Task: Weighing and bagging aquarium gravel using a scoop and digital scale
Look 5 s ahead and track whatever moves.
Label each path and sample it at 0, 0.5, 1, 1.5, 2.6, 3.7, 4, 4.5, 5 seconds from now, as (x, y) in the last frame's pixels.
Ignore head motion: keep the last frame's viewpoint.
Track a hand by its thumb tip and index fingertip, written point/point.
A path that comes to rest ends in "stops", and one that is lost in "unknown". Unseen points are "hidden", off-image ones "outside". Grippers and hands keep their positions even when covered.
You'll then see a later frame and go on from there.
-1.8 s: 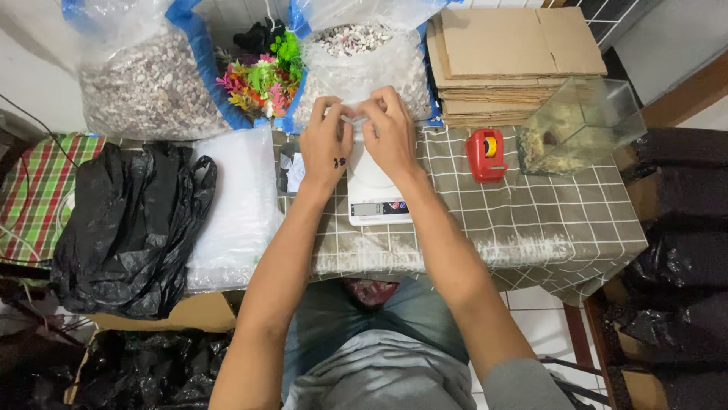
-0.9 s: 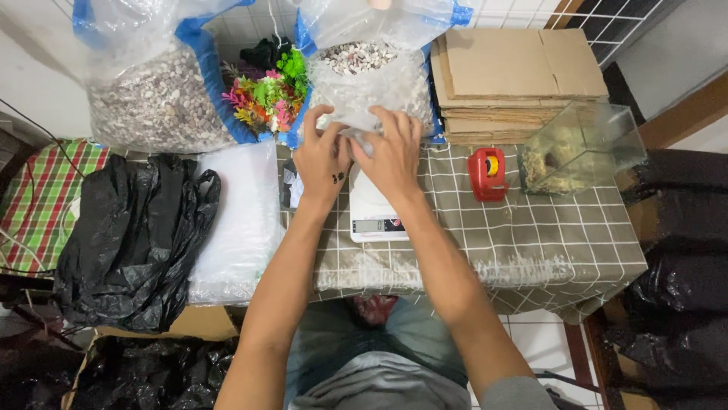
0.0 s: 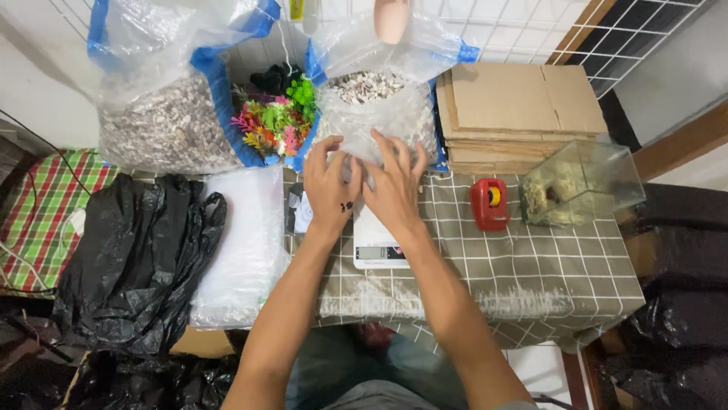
small clear plastic bag: (359, 148) (367, 138) (335, 73) (337, 84) (341, 87) (347, 87) stops
pale pink plastic scoop: (391, 18) (391, 18) (391, 18) (390, 17) (378, 95) (376, 68) (393, 89) (391, 88) (373, 76)
left hand: (350, 159)/(349, 161) (334, 163)/(347, 144) (327, 71)/(326, 64) (329, 82)/(330, 78) (334, 91)/(331, 69) (329, 80)/(333, 62) (324, 80)/(330, 63) (331, 82)/(337, 62) (335, 82)/(339, 63)
right hand: (364, 182)/(363, 165) (397, 145)/(395, 142) (390, 25)/outside outside (409, 79)/(410, 77) (402, 60)/(399, 55) (416, 66)/(416, 70) (432, 69)/(429, 72) (411, 53)/(409, 54)

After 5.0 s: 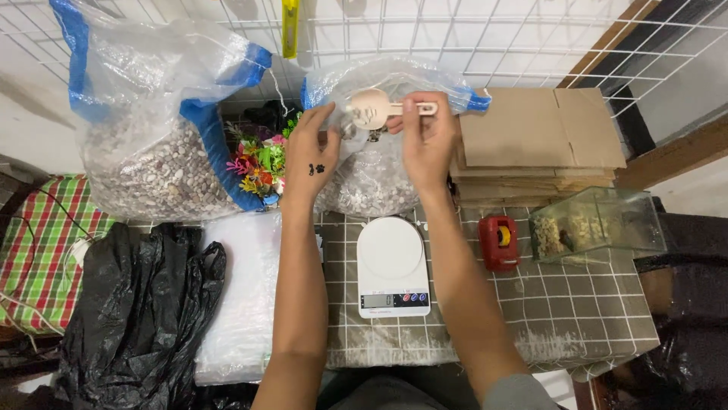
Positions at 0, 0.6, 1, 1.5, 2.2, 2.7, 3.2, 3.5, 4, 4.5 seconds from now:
small clear plastic bag: (346, 131) (326, 132) (331, 133) (349, 130) (348, 133) (335, 136) (348, 175) (348, 180) (344, 181) (342, 184)
pale pink plastic scoop: (372, 109) (393, 125) (375, 118) (396, 98) (381, 105) (403, 120) (382, 121) (371, 119) (371, 120) (353, 119)
left hand: (331, 127)/(335, 105) (298, 128)/(305, 106) (304, 127)/(312, 105) (331, 125)/(339, 104) (327, 133)/(341, 117) (341, 129)/(339, 130) (358, 157)/(364, 147) (357, 145)/(363, 140) (354, 144)/(360, 141) (343, 147)/(360, 138)
right hand: (413, 101)/(410, 100) (416, 102)/(417, 106) (406, 114)/(408, 112) (443, 95)/(436, 95) (408, 107)/(401, 100) (418, 101)/(421, 105) (393, 98)/(399, 102) (365, 82)/(370, 87) (376, 78)/(385, 90) (364, 85)/(372, 90)

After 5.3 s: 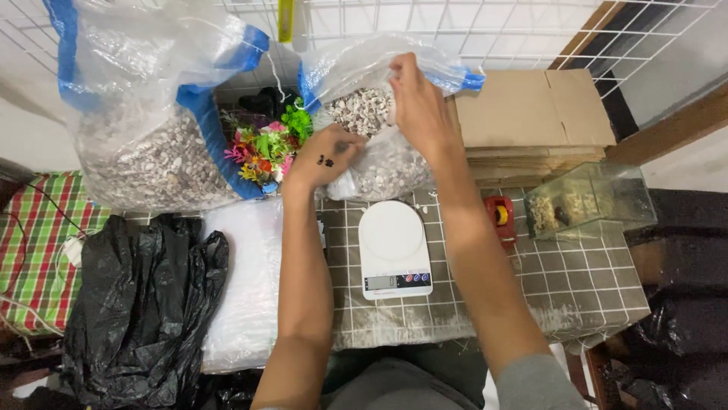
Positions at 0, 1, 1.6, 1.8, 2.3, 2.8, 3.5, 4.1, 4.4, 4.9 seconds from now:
small clear plastic bag: (344, 180) (348, 164) (340, 169) (341, 165) (343, 161) (342, 139) (351, 121) (349, 120) (335, 119) (336, 121)
pale pink plastic scoop: hidden (395, 91) (343, 108) (352, 103) (352, 101) (382, 109) (410, 87) (386, 90) (402, 107) (383, 109)
left hand: (356, 146)/(367, 142) (357, 158)/(351, 149) (343, 169)/(342, 157) (341, 160)/(342, 152) (340, 151)/(343, 147) (323, 123)/(328, 124) (348, 125)/(349, 101) (333, 115)/(339, 93) (319, 116)/(328, 95) (324, 121)/(333, 107)
right hand: (392, 81)/(396, 68) (417, 84)/(417, 66) (369, 107)/(363, 100) (383, 102)/(377, 96) (372, 103)/(370, 101) (410, 92)/(412, 100) (464, 79)/(463, 84) (419, 89)/(422, 89) (429, 80)/(432, 94) (417, 95)/(414, 100)

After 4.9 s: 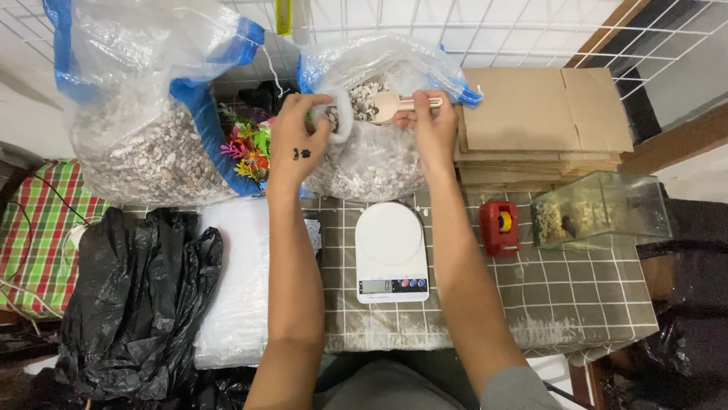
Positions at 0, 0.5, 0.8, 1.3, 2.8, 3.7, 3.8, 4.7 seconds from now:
small clear plastic bag: (334, 118) (351, 120) (351, 123) (343, 118) (332, 117) (350, 119) (350, 124) (342, 127)
pale pink plastic scoop: (386, 106) (411, 85) (379, 99) (395, 82) (389, 108) (396, 93) (380, 100) (361, 105)
left hand: (321, 118)/(331, 103) (329, 104)/(341, 98) (332, 103)/(345, 97) (320, 102)/(333, 94) (313, 111)/(324, 102) (330, 106)/(340, 93) (329, 108)/(341, 94) (321, 108)/(333, 94)
right hand: (422, 93)/(418, 97) (462, 78)/(456, 86) (424, 80)/(422, 86) (428, 78)/(424, 78) (409, 103)/(403, 109) (437, 93)/(427, 96) (415, 97)/(408, 101) (385, 99)/(379, 104)

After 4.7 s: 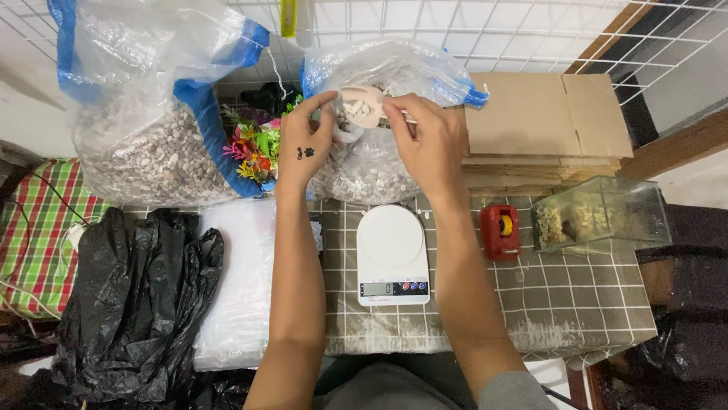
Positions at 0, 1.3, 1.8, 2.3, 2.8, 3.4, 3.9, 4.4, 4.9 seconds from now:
pale pink plastic scoop: (363, 107) (389, 100) (389, 93) (369, 101) (361, 103) (383, 89) (427, 92) (378, 103) (383, 108)
left hand: (323, 109)/(335, 95) (316, 109)/(328, 96) (327, 108)/(337, 91) (324, 108)/(334, 91) (320, 108)/(332, 91) (318, 109)/(330, 91) (311, 112)/(322, 93) (308, 111)/(321, 94) (326, 113)/(335, 93)
right hand: (387, 101)/(381, 106) (422, 103)/(411, 105) (430, 92)/(417, 100) (399, 96)/(392, 101) (380, 101)/(377, 101) (412, 95)/(408, 87) (453, 91)/(447, 99) (395, 107)/(390, 103) (414, 105)/(406, 113)

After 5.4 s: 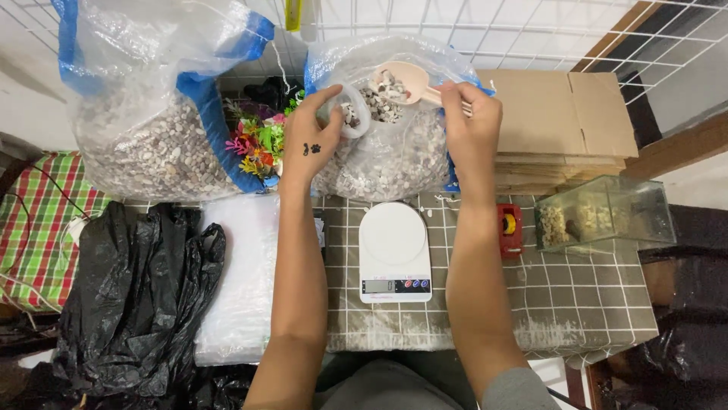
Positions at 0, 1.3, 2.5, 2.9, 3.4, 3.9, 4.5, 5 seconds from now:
small clear plastic bag: (353, 116) (346, 125) (339, 112) (340, 113) (344, 117) (344, 120) (339, 111) (337, 113)
pale pink plastic scoop: (403, 83) (361, 101) (382, 106) (394, 91) (373, 97) (357, 96) (406, 107) (395, 111)
left hand: (336, 109)/(342, 88) (325, 109)/(333, 86) (316, 112)/(330, 87) (317, 112)/(329, 86) (323, 112)/(334, 88) (320, 111)/(330, 88) (316, 114)/(329, 88) (312, 115)/(323, 90)
right hand: (444, 87)/(430, 95) (380, 104)/(378, 104) (402, 105)/(400, 113) (429, 102)/(416, 112) (408, 96)/(395, 103) (378, 111)/(376, 102) (415, 104)/(417, 109) (414, 105)/(413, 118)

